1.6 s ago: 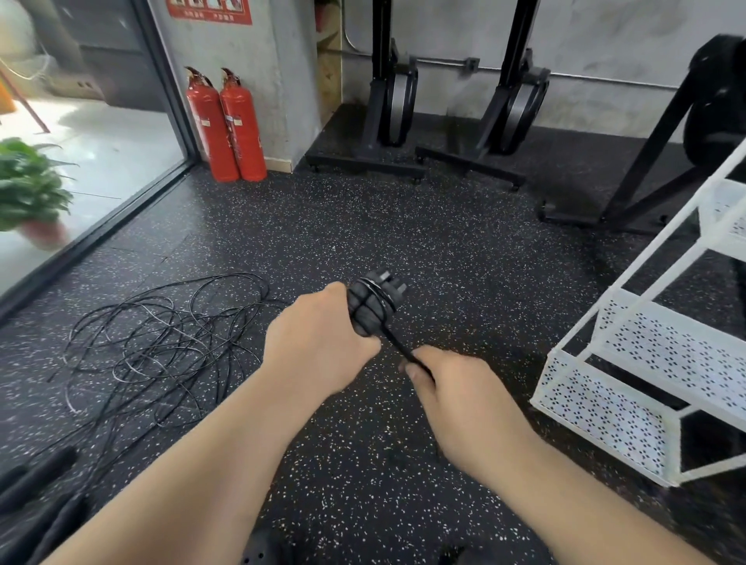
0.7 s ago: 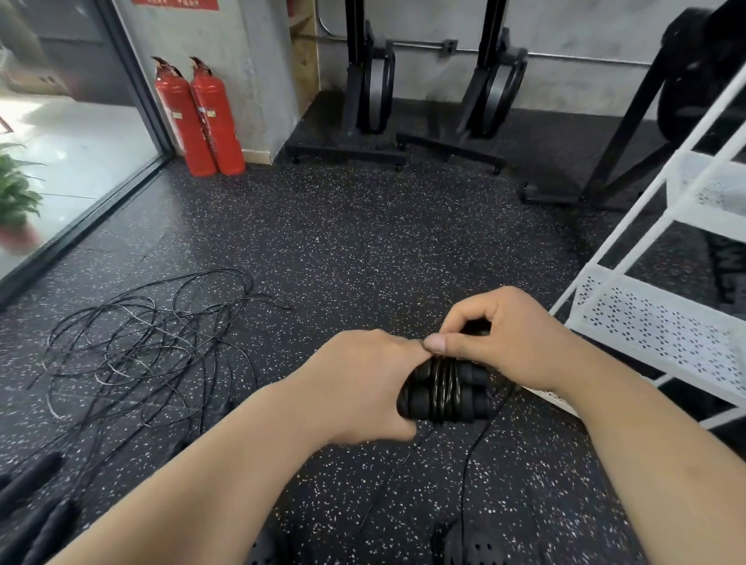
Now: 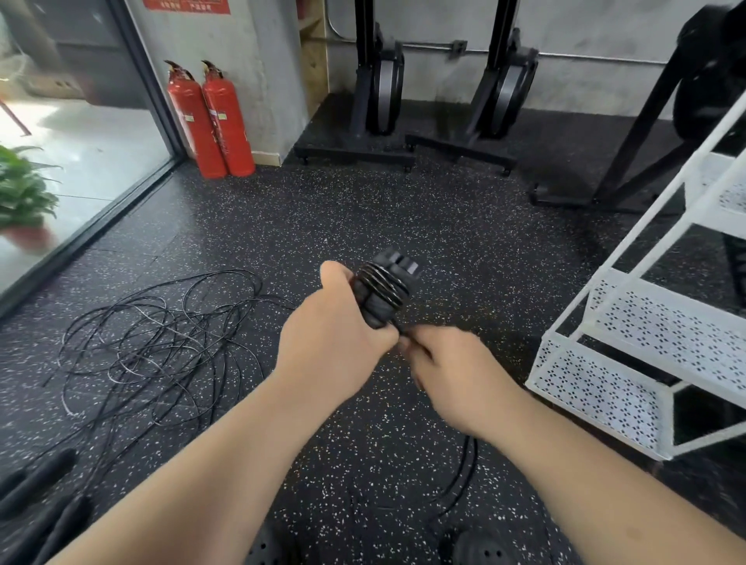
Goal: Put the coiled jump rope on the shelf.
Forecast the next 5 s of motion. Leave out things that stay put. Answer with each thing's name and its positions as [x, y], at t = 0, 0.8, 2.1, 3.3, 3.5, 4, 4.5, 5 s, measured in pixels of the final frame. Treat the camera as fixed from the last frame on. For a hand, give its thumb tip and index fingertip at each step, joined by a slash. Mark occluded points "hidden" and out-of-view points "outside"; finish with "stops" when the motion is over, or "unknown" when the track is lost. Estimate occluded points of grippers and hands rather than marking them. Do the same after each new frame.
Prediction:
black jump rope with foam handles: [380, 291] [461, 401] [377, 296] [477, 339] [444, 303] [380, 312] [434, 397] [468, 337]
left hand: [391, 321]/[353, 285] [451, 428]/[439, 375] [387, 324]/[358, 304] [471, 408]/[458, 341] [447, 358]/[426, 308] [385, 344]/[364, 322] [405, 422]/[406, 388] [435, 390]/[439, 333]
right hand: [401, 336]/[408, 365] [436, 376]/[458, 356] [420, 342]/[415, 341] [488, 323]/[483, 342] [463, 318]/[469, 348] [419, 334]/[427, 338] [423, 373]/[436, 359] [471, 335]/[469, 352]

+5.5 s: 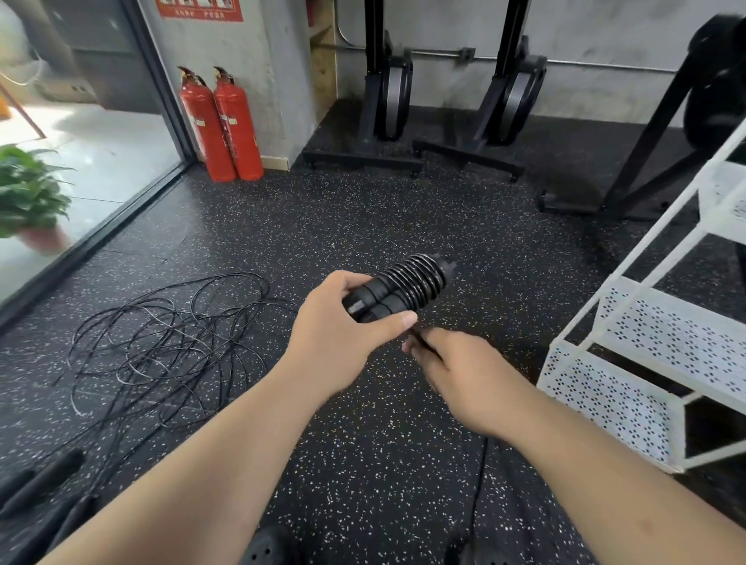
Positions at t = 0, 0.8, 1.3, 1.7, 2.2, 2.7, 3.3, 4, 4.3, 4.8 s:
black jump rope with foam handles: [399, 290] [431, 386] [472, 410] [464, 291] [386, 297] [425, 379] [455, 406] [418, 332] [411, 348] [419, 339]
left hand: [411, 317]/[380, 287] [421, 415]/[426, 359] [435, 429]/[442, 367] [420, 315]/[422, 289] [391, 312]/[364, 288] [436, 391]/[416, 359] [428, 415]/[446, 361] [401, 304]/[442, 288] [405, 277]/[437, 305] [423, 265]/[457, 302]
right hand: [412, 342]/[410, 359] [430, 382]/[435, 365] [461, 361]/[456, 360] [452, 312]/[443, 350] [415, 348]/[418, 359] [444, 358]/[461, 371] [449, 375]/[467, 374] [416, 304]/[441, 317] [398, 318]/[431, 330] [433, 285]/[459, 277]

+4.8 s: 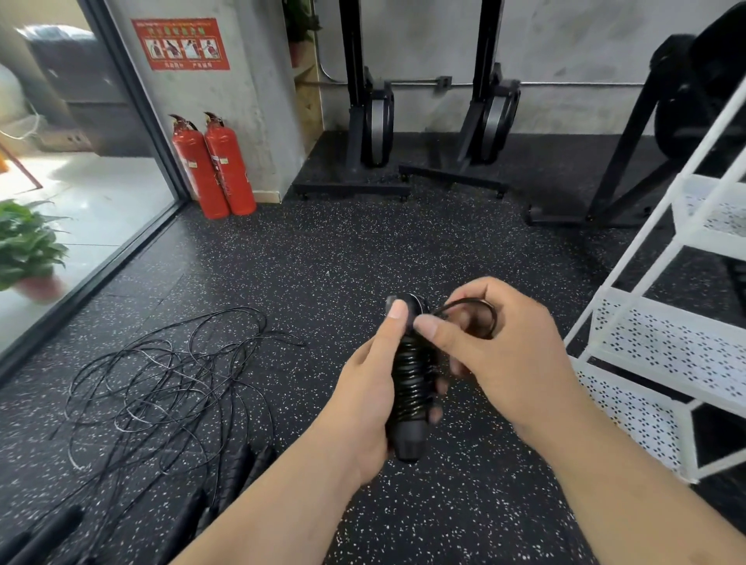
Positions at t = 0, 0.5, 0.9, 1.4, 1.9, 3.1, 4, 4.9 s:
black jump rope with foam handles: [411, 376] [424, 370] [409, 359] [391, 352] [378, 325] [394, 355] [384, 332] [388, 334]
left hand: [409, 303]/[447, 334] [413, 321]/[441, 320] [397, 309]/[410, 312] [371, 308]/[400, 314] [377, 313]/[377, 295] [388, 318]/[410, 324] [378, 316]/[382, 300] [386, 322]/[385, 295]
right hand: [420, 323]/[446, 312] [451, 297]/[468, 299] [431, 296]/[430, 295] [414, 327]/[412, 284] [408, 329]/[393, 298] [403, 354]/[399, 330] [391, 341]/[378, 342] [399, 326]/[407, 358]

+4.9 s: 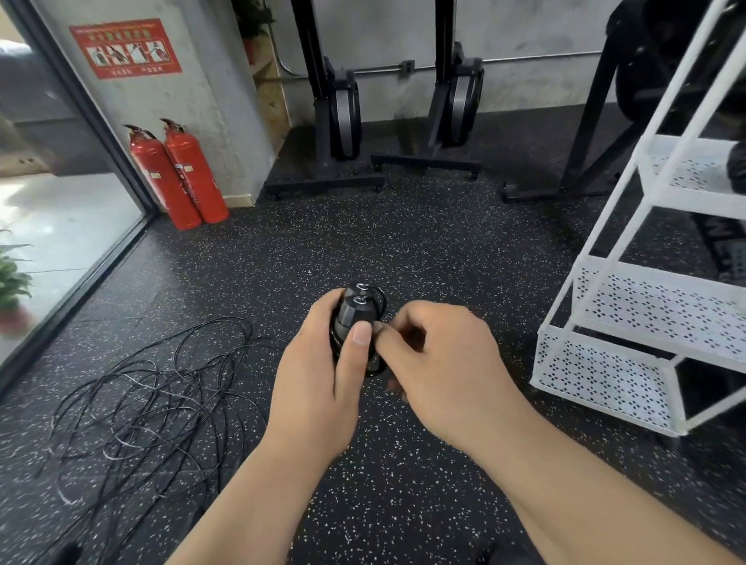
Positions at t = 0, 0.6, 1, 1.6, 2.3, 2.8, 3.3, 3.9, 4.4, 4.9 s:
black jump rope with foam handles: [364, 330] [381, 337] [377, 353] [357, 346] [377, 353] [408, 347] [427, 345] [513, 314] [716, 300] outside
left hand: [359, 318]/[357, 290] [362, 306]/[381, 302] [354, 297]/[391, 306] [341, 277]/[364, 307] [363, 283]/[390, 312] [415, 320]/[378, 299] [419, 319]/[434, 350] [490, 298]/[508, 306] [696, 287]/[696, 315] outside
right hand: [374, 321]/[386, 352] [388, 308]/[397, 264] [395, 291]/[395, 282] [379, 312]/[377, 308] [412, 289]/[417, 286] [407, 276]/[393, 278] [437, 252]/[410, 281] [531, 275]/[545, 234] [673, 379]/outside outside

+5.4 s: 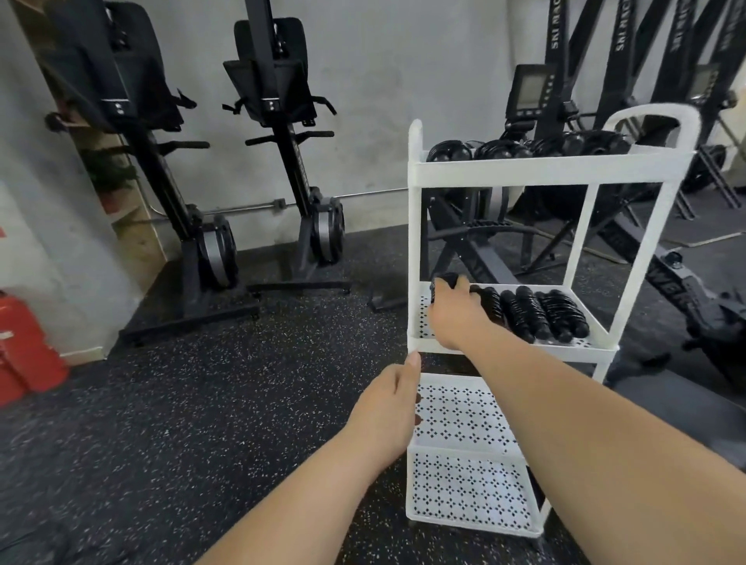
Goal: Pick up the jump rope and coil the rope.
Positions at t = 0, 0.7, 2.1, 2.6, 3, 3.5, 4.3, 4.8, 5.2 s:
black jump rope with foam handles: [457, 297] [457, 306] hidden hidden hidden hidden hidden hidden [344, 399]
left hand: [414, 348]/[425, 381] [387, 363]/[394, 393] outside outside outside outside outside outside outside
right hand: [439, 319]/[444, 279] [440, 322]/[444, 290] outside outside outside outside outside outside outside

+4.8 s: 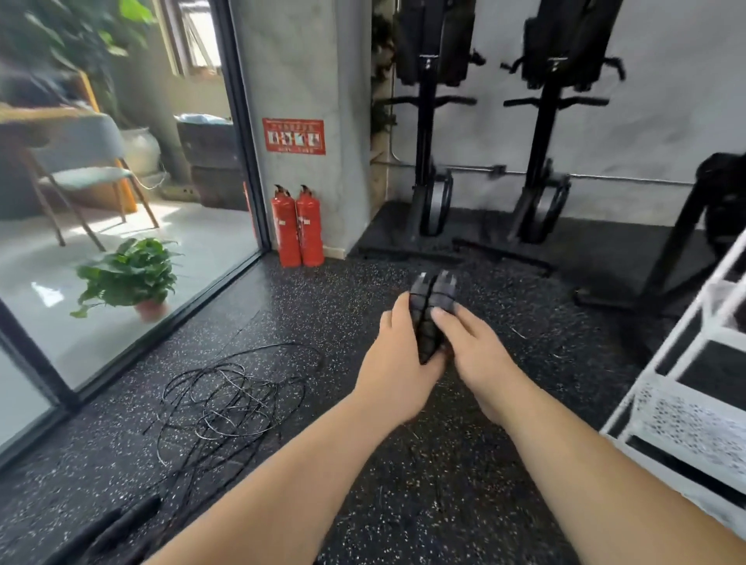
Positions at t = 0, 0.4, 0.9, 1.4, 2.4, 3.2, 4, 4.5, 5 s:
black jump rope with foam handles: [430, 313] [463, 354] [464, 358] [478, 359] [470, 394] [446, 390] [440, 379] [460, 391] [405, 355]
left hand: [446, 347]/[416, 292] [482, 389]/[441, 325] [482, 389]/[458, 331] [484, 389]/[470, 329] [460, 407]/[463, 376] [476, 384]/[478, 373] [464, 371]/[461, 350] [488, 381]/[487, 357] [427, 344]/[422, 327]
right hand: [435, 314]/[420, 303] [471, 368]/[453, 352] [471, 358]/[457, 349] [494, 338]/[481, 339] [487, 404]/[466, 377] [471, 385]/[462, 400] [470, 373]/[475, 392] [476, 368]/[478, 383] [487, 360]/[488, 379]

